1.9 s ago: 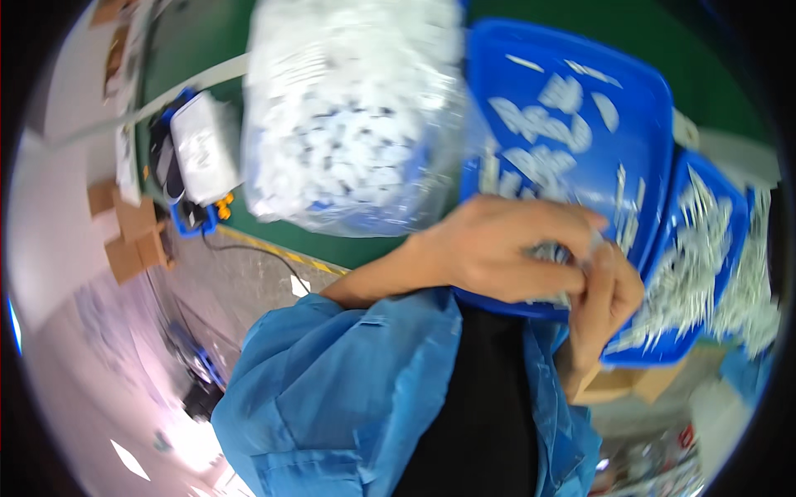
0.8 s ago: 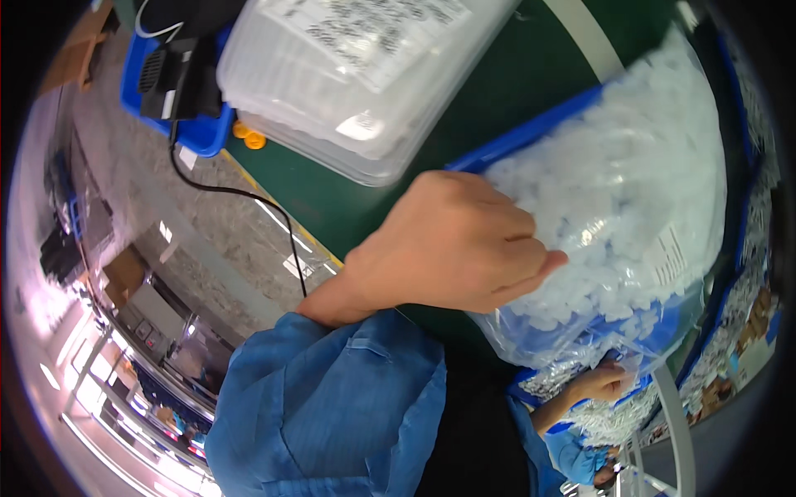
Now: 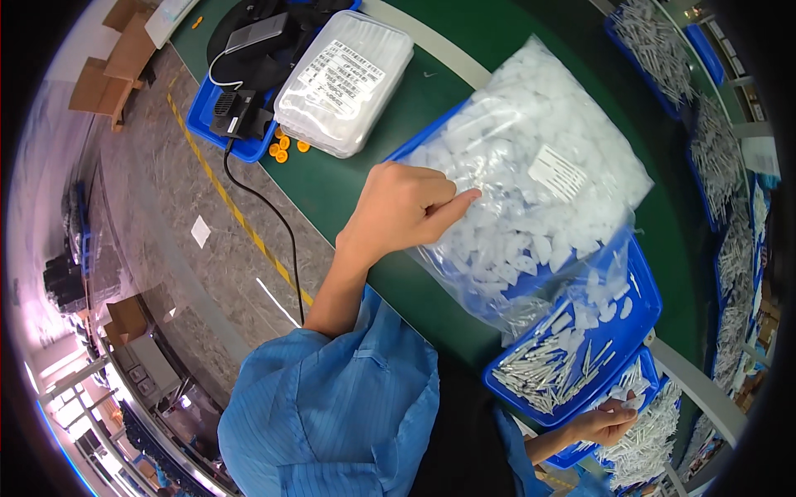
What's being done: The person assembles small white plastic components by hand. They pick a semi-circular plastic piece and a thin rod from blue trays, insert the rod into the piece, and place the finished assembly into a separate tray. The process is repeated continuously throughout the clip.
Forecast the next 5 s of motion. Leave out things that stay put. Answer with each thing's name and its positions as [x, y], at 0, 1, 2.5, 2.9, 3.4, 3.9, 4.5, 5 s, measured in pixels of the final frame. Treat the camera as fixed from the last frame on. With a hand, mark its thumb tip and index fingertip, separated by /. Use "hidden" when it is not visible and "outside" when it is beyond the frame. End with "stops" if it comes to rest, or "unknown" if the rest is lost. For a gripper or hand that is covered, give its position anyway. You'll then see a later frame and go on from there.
white semicircular plastic piece: [632, 401] [590, 399] [598, 350] [597, 358] [587, 382] [595, 369] [604, 353] [603, 359]
thin white rod: hidden hidden [585, 362] [592, 366] hidden hidden [588, 376] [587, 384]
left hand: [468, 201]/[423, 216] [569, 414]/[591, 413] [593, 351]/[602, 336] [589, 366]/[604, 353] [588, 398]/[608, 376] [570, 387]/[589, 379] [605, 351]/[605, 339] [598, 358]/[606, 346]
right hand: [635, 412]/[624, 396] [591, 411]/[575, 412] [578, 372]/[579, 370] [586, 371]/[584, 371] [576, 379]/[590, 379] [583, 381]/[582, 380] [585, 384]/[599, 385] [583, 376]/[591, 368]

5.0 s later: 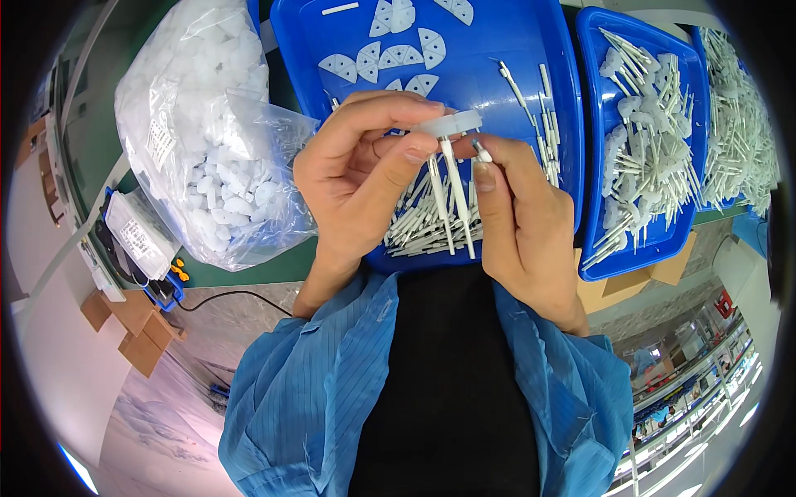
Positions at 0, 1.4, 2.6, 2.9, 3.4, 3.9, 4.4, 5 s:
white semicircular plastic piece: [451, 123] [462, 172] [664, 196] [656, 202] [642, 211] hidden hidden hidden
white semicircular plastic piece: hidden hidden hidden hidden [419, 120] [431, 102] [451, 116] [465, 129]
thin white rod: [440, 199] [457, 239] hidden hidden hidden hidden hidden hidden
thin white rod: [484, 157] [483, 181] hidden hidden hidden hidden hidden hidden
thin white rod: hidden hidden hidden hidden [514, 151] [492, 162] [472, 151] [495, 178]
left hand: [417, 142]/[421, 107] [464, 200]/[440, 153] [433, 130]/[416, 86] [418, 113]/[407, 81] [430, 133]/[422, 83] [419, 120]/[408, 77] [433, 140]/[421, 105] [441, 149]/[434, 118]
right hand: [474, 170]/[471, 147] [456, 201]/[463, 182] [693, 202]/[667, 173] [585, 182]/[571, 157] [524, 167]/[524, 148] [493, 183]/[504, 151] [464, 166]/[471, 159] [475, 177]/[480, 181]

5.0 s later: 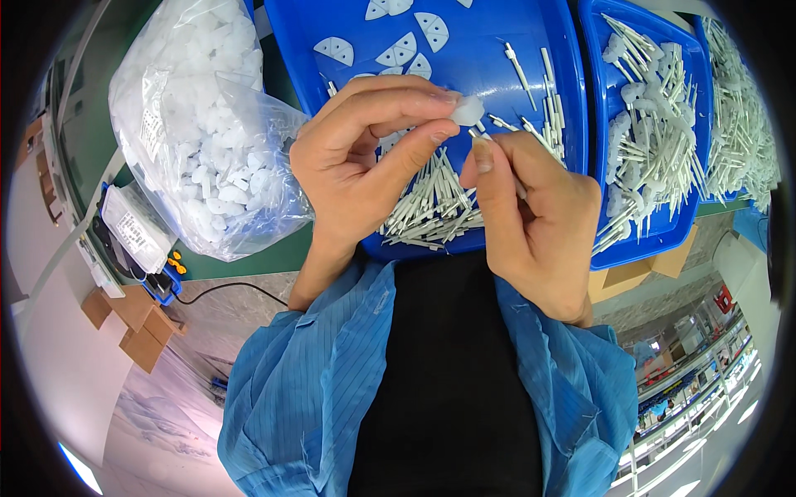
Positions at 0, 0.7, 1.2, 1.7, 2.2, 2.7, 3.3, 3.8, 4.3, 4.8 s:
white semicircular plastic piece: [466, 111] [458, 132] [469, 182] [469, 145] [463, 143] [467, 154] [472, 158] [483, 173] [476, 160] [461, 152]
thin white rod: [498, 162] [478, 148] [481, 202] hidden hidden hidden hidden hidden hidden hidden
left hand: [441, 131]/[434, 98] [447, 156]/[435, 119] [464, 190]/[441, 152] [476, 184]/[450, 110] [471, 182]/[451, 128] [468, 205]/[461, 181] [480, 199]/[449, 197] [477, 192]/[470, 142] [472, 184]/[474, 161] [481, 199]/[456, 182]
right hand: [477, 160]/[482, 165] [467, 171]/[457, 172] [447, 189]/[472, 187] [462, 181]/[468, 151] [457, 176]/[465, 145] [472, 198]/[468, 170] [476, 128]/[490, 116] [502, 200]/[499, 131] [484, 202]/[488, 140] [481, 182]/[492, 140]

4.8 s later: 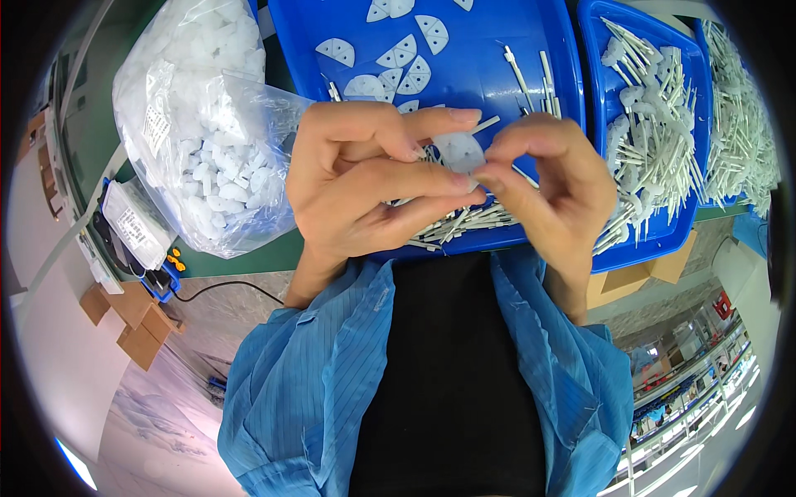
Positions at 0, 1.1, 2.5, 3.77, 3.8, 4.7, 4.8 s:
white semicircular plastic piece: [459, 153] [442, 185] [446, 131] [468, 163] [465, 163] [454, 125] [463, 131]
thin white rod: hidden [421, 247] hidden hidden hidden [435, 183] hidden
thin white rod: hidden hidden [475, 151] hidden hidden [453, 180] [456, 163]
thin white rod: hidden hidden hidden [529, 149] [529, 149] [483, 152] [487, 148]
left hand: [478, 200]/[454, 182] [440, 236]/[425, 192] [442, 155]/[425, 113] [462, 200]/[432, 168] [461, 195]/[429, 161] [433, 144]/[424, 105] [438, 154]/[425, 110]
right hand: [479, 182]/[490, 141] [526, 212]/[521, 166] [457, 165]/[464, 156] [512, 150]/[514, 141] [520, 144]/[524, 136] [468, 165]/[480, 161] [465, 163]/[476, 159]

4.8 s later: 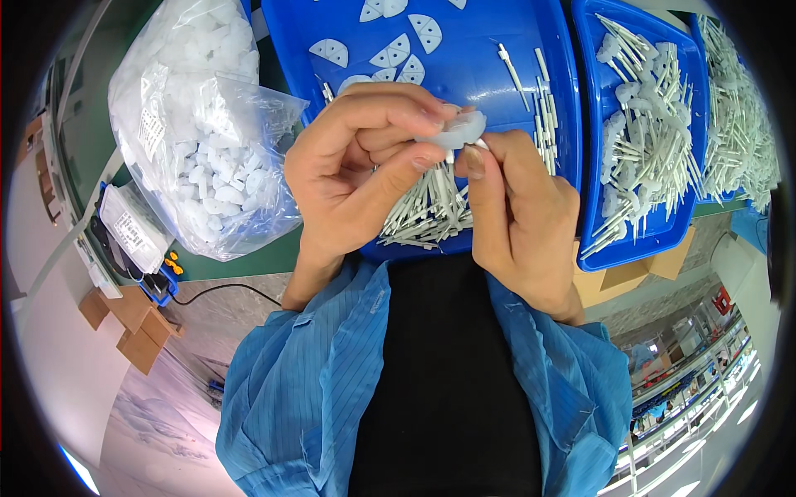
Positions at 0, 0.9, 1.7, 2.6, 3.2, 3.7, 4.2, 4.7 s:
white semicircular plastic piece: [456, 129] [444, 176] [412, 112] [410, 98] [423, 107] [456, 146] hidden hidden
thin white rod: hidden hidden [445, 160] [465, 158] [467, 164] [498, 184] hidden hidden
thin white rod: [450, 162] hidden [453, 154] [472, 153] [474, 161] [503, 177] hidden hidden
thin white rod: [481, 145] [476, 181] [453, 143] [473, 113] [480, 126] [492, 150] hidden hidden
thin white rod: hidden hidden [500, 150] [500, 150] [500, 150] [500, 150] [500, 150] [519, 139]
left hand: [432, 153]/[418, 108] [459, 201]/[432, 129] [409, 133]/[362, 50] [416, 125]/[400, 77] [431, 137]/[412, 84] [464, 186]/[454, 116] [414, 92]/[406, 61] [413, 143]/[434, 90]
right hand: [460, 161]/[471, 157] [437, 181]/[451, 153] [505, 218]/[507, 203] [504, 189]/[522, 170] [500, 193]/[516, 174] [482, 184]/[508, 164] [682, 176]/[686, 177] [501, 146]/[516, 139]

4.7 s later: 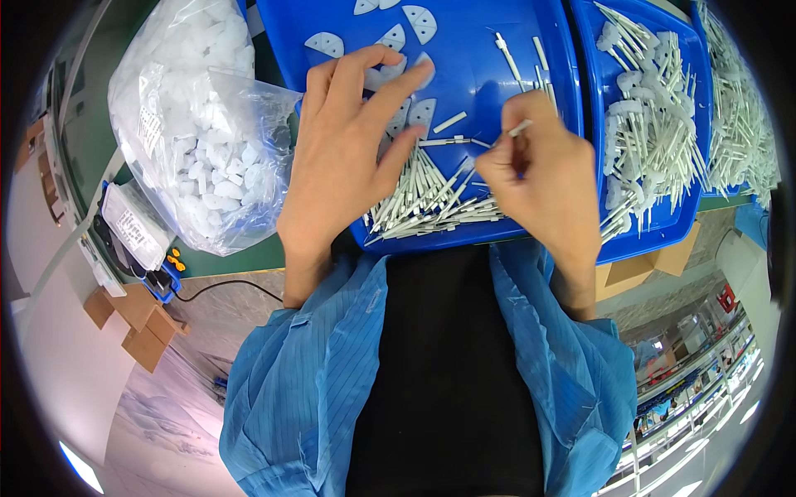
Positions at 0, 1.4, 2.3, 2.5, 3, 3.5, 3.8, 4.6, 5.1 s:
white semicircular plastic piece: [417, 71] [431, 98] [429, 156] [433, 164] [452, 155] [449, 147] [457, 156] [447, 184] [444, 178]
thin white rod: [517, 129] [450, 132] [454, 170] [450, 180] hidden hidden hidden hidden hidden
left hand: [411, 134]/[429, 80] [413, 118]/[405, 86] [431, 169]/[388, 151] [426, 164]/[387, 158] [461, 187]/[441, 125] [460, 186]/[433, 113] [466, 192]/[442, 128] [446, 209]/[443, 216] [444, 195]/[441, 217]
right hand: [500, 137]/[515, 129] [435, 147]/[454, 138] [429, 198]/[436, 182] [417, 196]/[449, 186] [452, 181]/[455, 153] [453, 174]/[460, 149] [454, 184]/[461, 156] [455, 195]/[450, 190] [445, 107]/[474, 99]

